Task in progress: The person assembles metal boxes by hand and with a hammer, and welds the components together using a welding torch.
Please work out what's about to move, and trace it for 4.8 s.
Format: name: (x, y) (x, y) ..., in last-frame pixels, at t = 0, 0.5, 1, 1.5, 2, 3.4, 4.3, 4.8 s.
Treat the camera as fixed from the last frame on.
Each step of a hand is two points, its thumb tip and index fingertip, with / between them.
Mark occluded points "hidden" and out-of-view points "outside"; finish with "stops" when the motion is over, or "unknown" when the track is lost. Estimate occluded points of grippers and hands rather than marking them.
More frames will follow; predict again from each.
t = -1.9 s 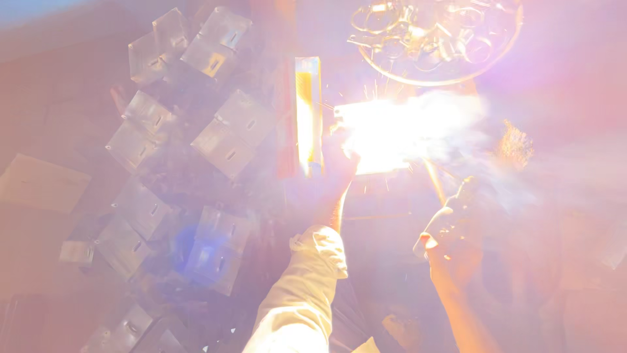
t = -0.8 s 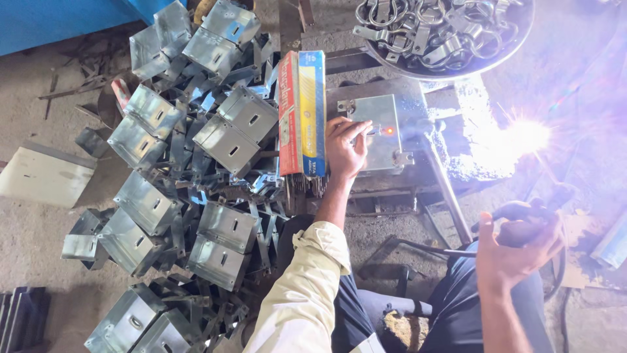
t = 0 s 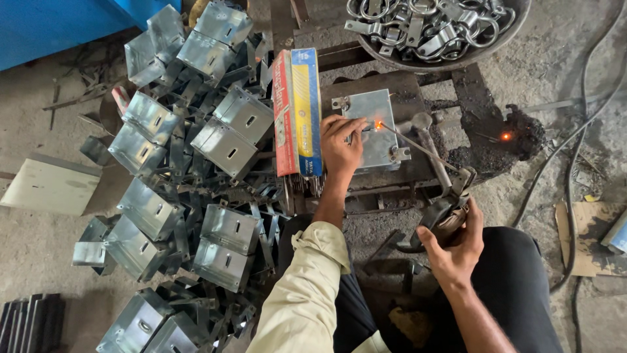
welding electrode holder: (447, 213) (447, 211) (447, 213) (442, 214) (440, 214) (573, 251) (555, 331) (555, 331)
galvanized metal box: (371, 129) (371, 129) (371, 129) (369, 127) (370, 127) (369, 119) (377, 151) (379, 172)
left hand: (362, 123)/(362, 119) (361, 127)/(363, 122) (360, 125)/(364, 120) (358, 129)/(359, 118) (361, 122)/(363, 117) (405, 154)/(342, 146) (337, 186)/(380, 173) (340, 200)/(393, 186)
right hand: (418, 227)/(466, 195) (420, 227)/(464, 194) (421, 227)/(469, 193) (411, 228)/(457, 192) (414, 230)/(457, 191) (567, 224)/(572, 228) (373, 205)/(372, 194) (389, 170)/(392, 173)

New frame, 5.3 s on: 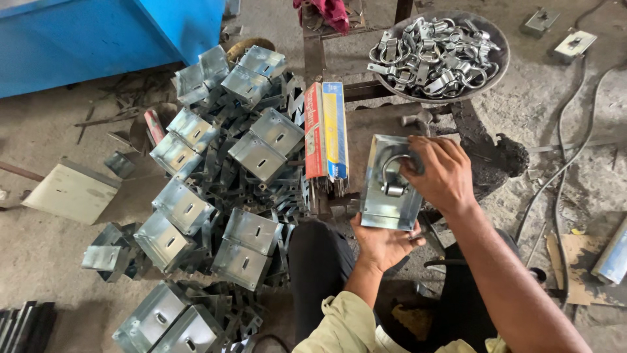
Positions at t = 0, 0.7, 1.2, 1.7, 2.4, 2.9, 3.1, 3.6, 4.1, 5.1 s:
welding electrode holder: (545, 284) (558, 306) (562, 313) (587, 236) (442, 194) (468, 205) (465, 204) (480, 207) (464, 212) (460, 211)
galvanized metal box: (394, 182) (392, 150) (399, 153) (385, 156) stops
left hand: (357, 207)/(407, 204) (377, 187)/(356, 164) (365, 184)/(363, 134) (364, 190)/(351, 181) (344, 184)/(337, 179) (333, 184)/(329, 181) stops
right hand: (401, 164)/(414, 141) (481, 179)/(496, 169) (570, 297)/(547, 304) (624, 248)/(593, 234) (424, 226)/(450, 205) (435, 234)/(479, 207) (433, 236)/(475, 207) (444, 233)/(494, 212) (431, 239)/(475, 214) (426, 238)/(470, 213)

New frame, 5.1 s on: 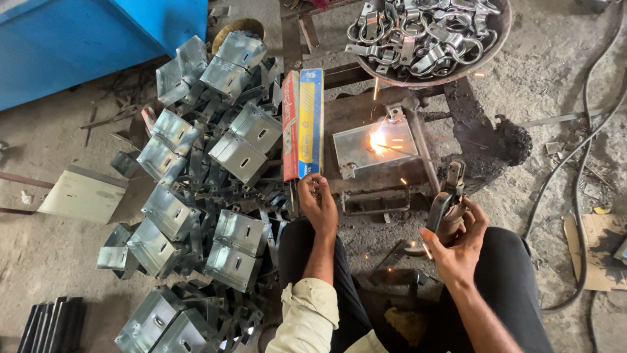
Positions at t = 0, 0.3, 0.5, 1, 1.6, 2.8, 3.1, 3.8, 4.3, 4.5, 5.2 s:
welding electrode holder: (448, 209) (446, 208) (446, 210) (445, 202) (388, 226) (373, 226) (375, 227) (379, 226) (377, 226) (376, 225) (364, 218)
left hand: (323, 178)/(319, 176) (322, 179)/(318, 176) (323, 179)/(318, 176) (321, 177)/(318, 175) (315, 176)/(312, 173) (306, 179)/(305, 176) (310, 178)/(309, 174) (310, 177)/(307, 174) (307, 178)/(305, 174) stops
right hand: (421, 230)/(469, 200) (422, 230)/(468, 200) (419, 232)/(466, 201) (423, 228)/(468, 206) (369, 256)/(400, 221) (370, 248)/(367, 219) (371, 247)/(370, 219) (370, 245)/(371, 215) (369, 244)/(374, 216) (372, 244)/(373, 215) (365, 242)/(356, 216)

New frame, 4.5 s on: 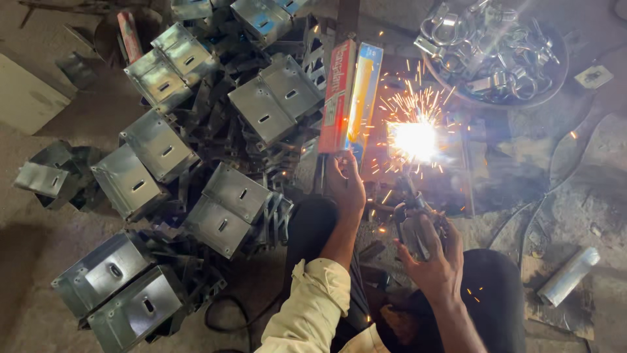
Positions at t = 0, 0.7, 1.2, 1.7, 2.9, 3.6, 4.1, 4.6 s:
welding electrode holder: (417, 226) (409, 215) (408, 222) (409, 220) (405, 223) (404, 223) (432, 226) (434, 221)
right hand: (400, 243)/(425, 215) (395, 238)/(408, 210) (395, 240)/(407, 214) (395, 240)/(408, 213) (395, 240)/(405, 215) (396, 241)/(402, 214) (399, 237)/(451, 218) (407, 244)/(432, 214)

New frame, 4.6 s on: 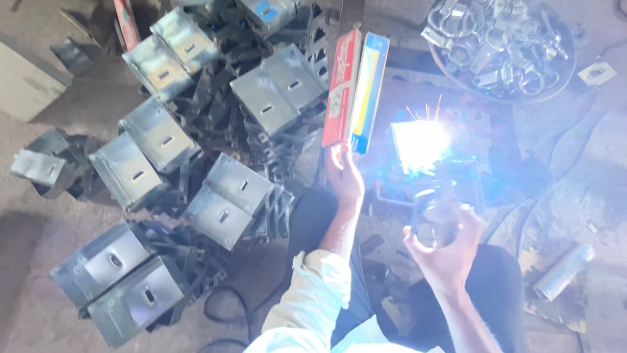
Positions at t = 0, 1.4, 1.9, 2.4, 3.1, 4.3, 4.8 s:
welding electrode holder: (437, 216) hidden (422, 228) (414, 229) (597, 312) (505, 326) (503, 332)
galvanized metal box: (433, 143) (433, 143) (433, 143) (433, 143) (433, 143) (447, 158) (459, 191)
left hand: (345, 151)/(346, 148) (345, 155)/(347, 149) (346, 152)/(350, 148) (344, 157)/(348, 152) (388, 183)/(376, 147) (392, 180)/(384, 126) (403, 194)/(400, 193)
right hand: (409, 238)/(436, 208) (412, 242)/(424, 223) (411, 243)/(430, 222) (406, 244)/(412, 231) (622, 323)/(596, 298) (518, 318)/(491, 306) (519, 321)/(494, 308)

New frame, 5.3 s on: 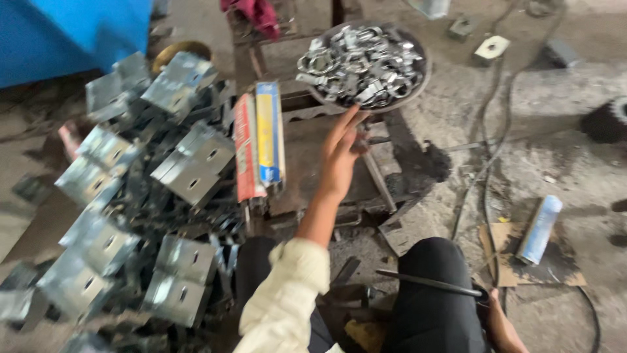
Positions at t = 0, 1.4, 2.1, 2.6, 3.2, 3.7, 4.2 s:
galvanized metal box: hidden outside (327, 182) (329, 171) (334, 176) (328, 168) (342, 199)
metal ring with clamp: hidden hidden hidden hidden (412, 80) (360, 119) (351, 173)
left hand: (346, 134)/(352, 110) outside (324, 220)/(335, 200) (356, 203)/(333, 174) (258, 157)/(253, 160) (280, 158)/(269, 148) (336, 250)/(339, 243)
right hand: (474, 277)/(458, 277) (347, 271)/(346, 268) (395, 187)/(394, 176) (388, 78)/(393, 57) (409, 83)/(411, 80) (369, 106)/(366, 103) (359, 169)/(349, 163)

